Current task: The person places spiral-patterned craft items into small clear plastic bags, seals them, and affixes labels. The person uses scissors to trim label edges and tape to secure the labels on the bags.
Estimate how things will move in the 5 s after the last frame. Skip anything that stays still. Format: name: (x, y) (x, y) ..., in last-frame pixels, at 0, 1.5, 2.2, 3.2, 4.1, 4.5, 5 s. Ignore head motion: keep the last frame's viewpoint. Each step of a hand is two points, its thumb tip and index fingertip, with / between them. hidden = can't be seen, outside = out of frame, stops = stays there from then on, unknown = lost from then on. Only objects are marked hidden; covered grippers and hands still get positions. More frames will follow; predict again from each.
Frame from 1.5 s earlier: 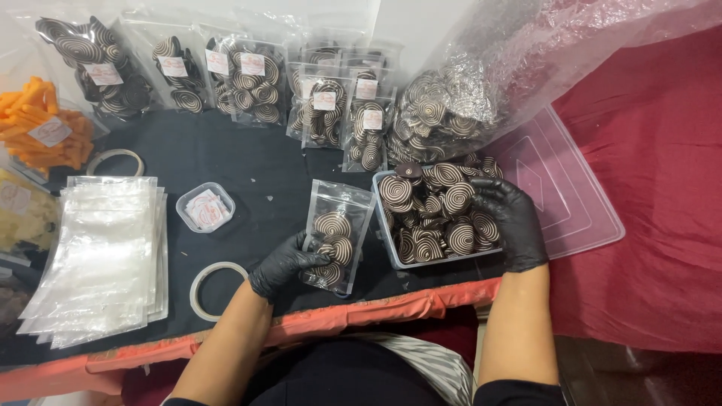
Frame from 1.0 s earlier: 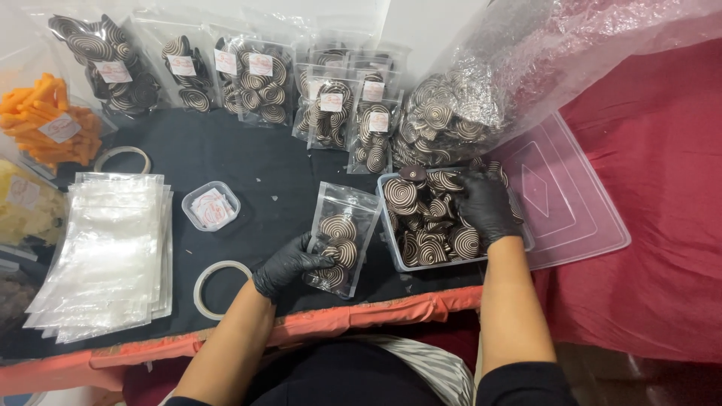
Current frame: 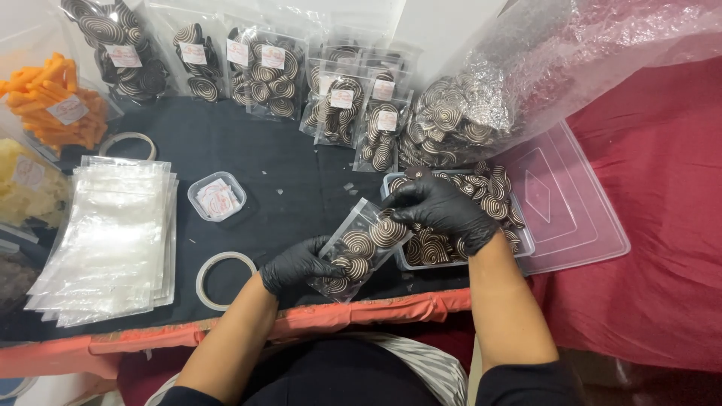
small clear zip bag of spiral pieces: (357, 249) (340, 259) (341, 257) (349, 270) (350, 277) (346, 276) (344, 267)
brown and cream spiral disc: (387, 232) (341, 240) (339, 238) (350, 255) hidden hidden hidden
brown and cream spiral disc: hidden hidden hidden (383, 223) (372, 255) (355, 257) (354, 250)
left hand: (358, 277)/(355, 256) (351, 256)/(355, 246) (354, 253)/(356, 247) (361, 268)/(363, 263) (362, 283)/(362, 277) (358, 279)/(359, 275) (366, 270)/(362, 257)
right hand: (386, 223)/(383, 207) (356, 232)/(352, 212) (426, 230)/(422, 224) (393, 219)/(387, 210) (374, 246)/(367, 239) (373, 232)/(369, 233) (369, 252)/(369, 233)

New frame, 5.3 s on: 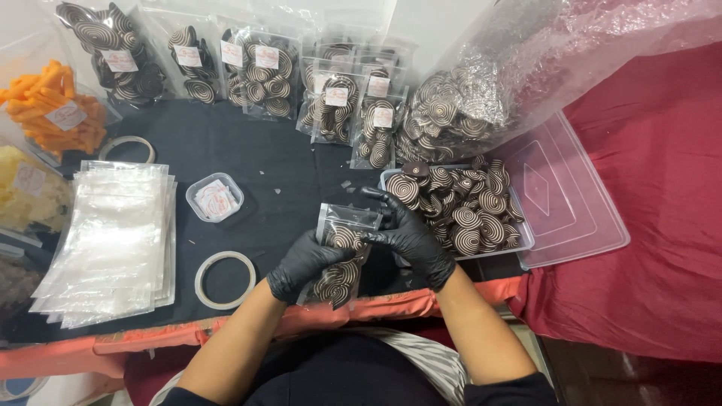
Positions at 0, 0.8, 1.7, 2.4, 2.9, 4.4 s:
small clear zip bag of spiral pieces: (341, 257) (339, 258) (334, 263) (325, 184) stops
brown and cream spiral disc: (345, 238) (342, 245) (336, 250) hidden hidden hidden
left hand: (362, 256)/(354, 244) (342, 224)/(337, 219) (326, 220)/(326, 219) (317, 257)/(315, 233) (325, 261)/(321, 243) (310, 282)/(309, 274)
right hand: (359, 231)/(363, 198) (355, 225)/(357, 218) (353, 233)/(351, 225) (340, 148)/(346, 146) (253, 190)/(248, 181) (285, 225)/(273, 218)

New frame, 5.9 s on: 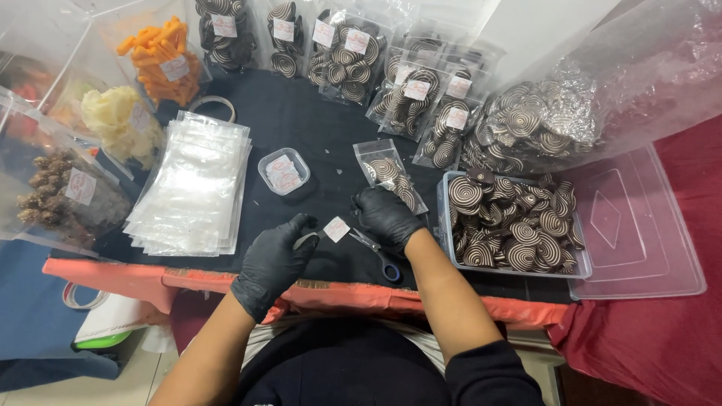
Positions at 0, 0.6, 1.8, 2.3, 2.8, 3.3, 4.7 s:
small white label with red print: (336, 229) (336, 229) (338, 230) (341, 229) (339, 229) (349, 230) (384, 199)
roll of clear tape: (293, 245) hidden hidden hidden (299, 256) (283, 254) (284, 257)
blue-handled scissors: (376, 248) (376, 248) (377, 250) (370, 271) (342, 253) (366, 255) (378, 265)
left hand: (317, 238)/(315, 223) (328, 249)/(319, 241) (317, 256)/(307, 253) (324, 250)/(313, 247) (318, 250)/(313, 237) (309, 265)/(306, 249) (362, 220)/(353, 212)
right hand: (355, 209)/(357, 211) (345, 216)/(349, 217) (385, 262)/(377, 227) (368, 294)/(360, 273) (342, 253)/(337, 264) (367, 260)/(358, 267) (390, 196)/(395, 200)

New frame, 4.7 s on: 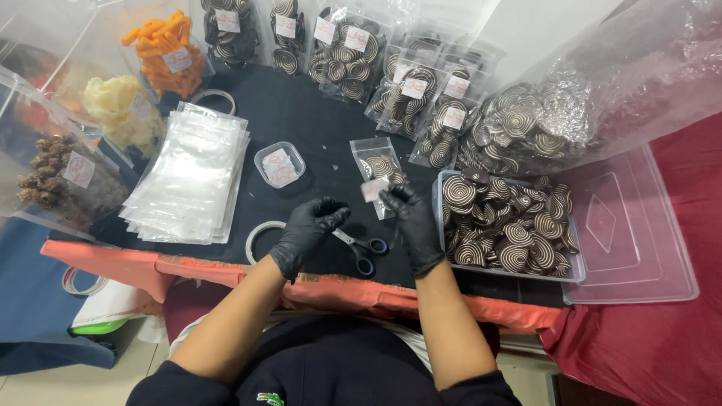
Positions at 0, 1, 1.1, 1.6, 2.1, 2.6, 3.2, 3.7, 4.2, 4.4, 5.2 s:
small clear zip bag of spiral pieces: (381, 175) (357, 184) (357, 187) (361, 191) (360, 192) (364, 197) (366, 202) (375, 200) (350, 64) (347, 61) (356, 77)
small white label with red print: (375, 189) (373, 171) (369, 174) (366, 180) (363, 179) (367, 184) (369, 187) (379, 189) (356, 61) (351, 57) (361, 59)
left hand: (352, 210)/(345, 203) (363, 199)/(346, 171) (363, 191)/(347, 162) (362, 188)/(348, 164) (350, 179)/(348, 175) (357, 178)/(355, 172) (352, 180)/(355, 176) (342, 184)/(341, 164) (355, 259)/(348, 220) (354, 257)/(349, 220) (353, 257)/(357, 226)
right hand: (380, 187)/(385, 191) (376, 165)/(379, 166) (373, 170)/(374, 173) (370, 177)/(371, 179) (370, 177)/(392, 171) (382, 173)/(384, 179) (385, 177)/(390, 178) (388, 148)/(391, 139) (381, 36)/(378, 28) (374, 28)/(372, 28) (278, 104)/(277, 91)

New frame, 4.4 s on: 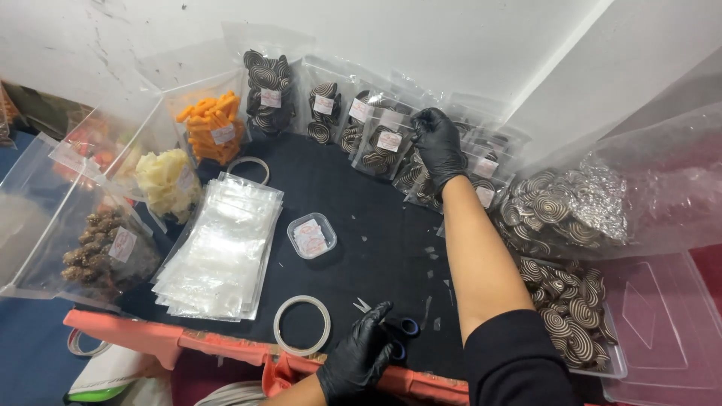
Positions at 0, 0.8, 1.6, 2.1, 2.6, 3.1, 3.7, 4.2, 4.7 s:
small clear zip bag: hidden hidden (294, 208) (391, 297) (401, 292) (404, 290) (421, 297) (403, 323) (438, 329)
left hand: (389, 348)/(385, 306) (387, 347)/(393, 313) (390, 350)/(403, 324) (388, 333)/(383, 302) (407, 339)/(391, 308) (396, 327)/(393, 323) (440, 357)/(428, 345) (421, 353)/(441, 310) (391, 334)/(409, 278)
right hand: (415, 120)/(413, 121) (319, 183)/(318, 171) (316, 207)/(320, 198) (406, 346)/(409, 324) (412, 344)/(412, 336) (419, 344)/(415, 330) (454, 335)/(456, 319) (436, 366)/(455, 351) (474, 369)/(474, 346)

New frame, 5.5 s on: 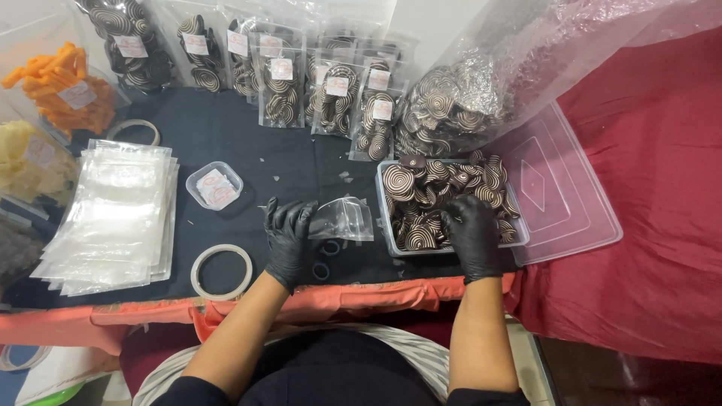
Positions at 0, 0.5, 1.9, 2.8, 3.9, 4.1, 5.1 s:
small clear zip bag: (322, 219) (339, 210) (342, 223) (339, 226) (342, 221) (348, 229) (357, 237)
brown and cream spiral disc: hidden (421, 196) (380, 229) (333, 231) (339, 230) stops
brown and cream spiral disc: hidden hidden hidden (458, 233) (402, 222) (377, 236) (386, 231)
left hand: (330, 239)/(315, 205) (340, 235)/(339, 193) (346, 248)/(342, 203) (356, 245)/(340, 202) (357, 250)/(349, 199) (358, 256)/(359, 204) (331, 229)/(331, 222)
right hand: (441, 215)/(446, 206) (421, 201)/(430, 193) (400, 231)/(401, 217) (463, 216)/(469, 207) (408, 236)/(422, 211) (386, 236)/(394, 223) (406, 236)/(416, 238)

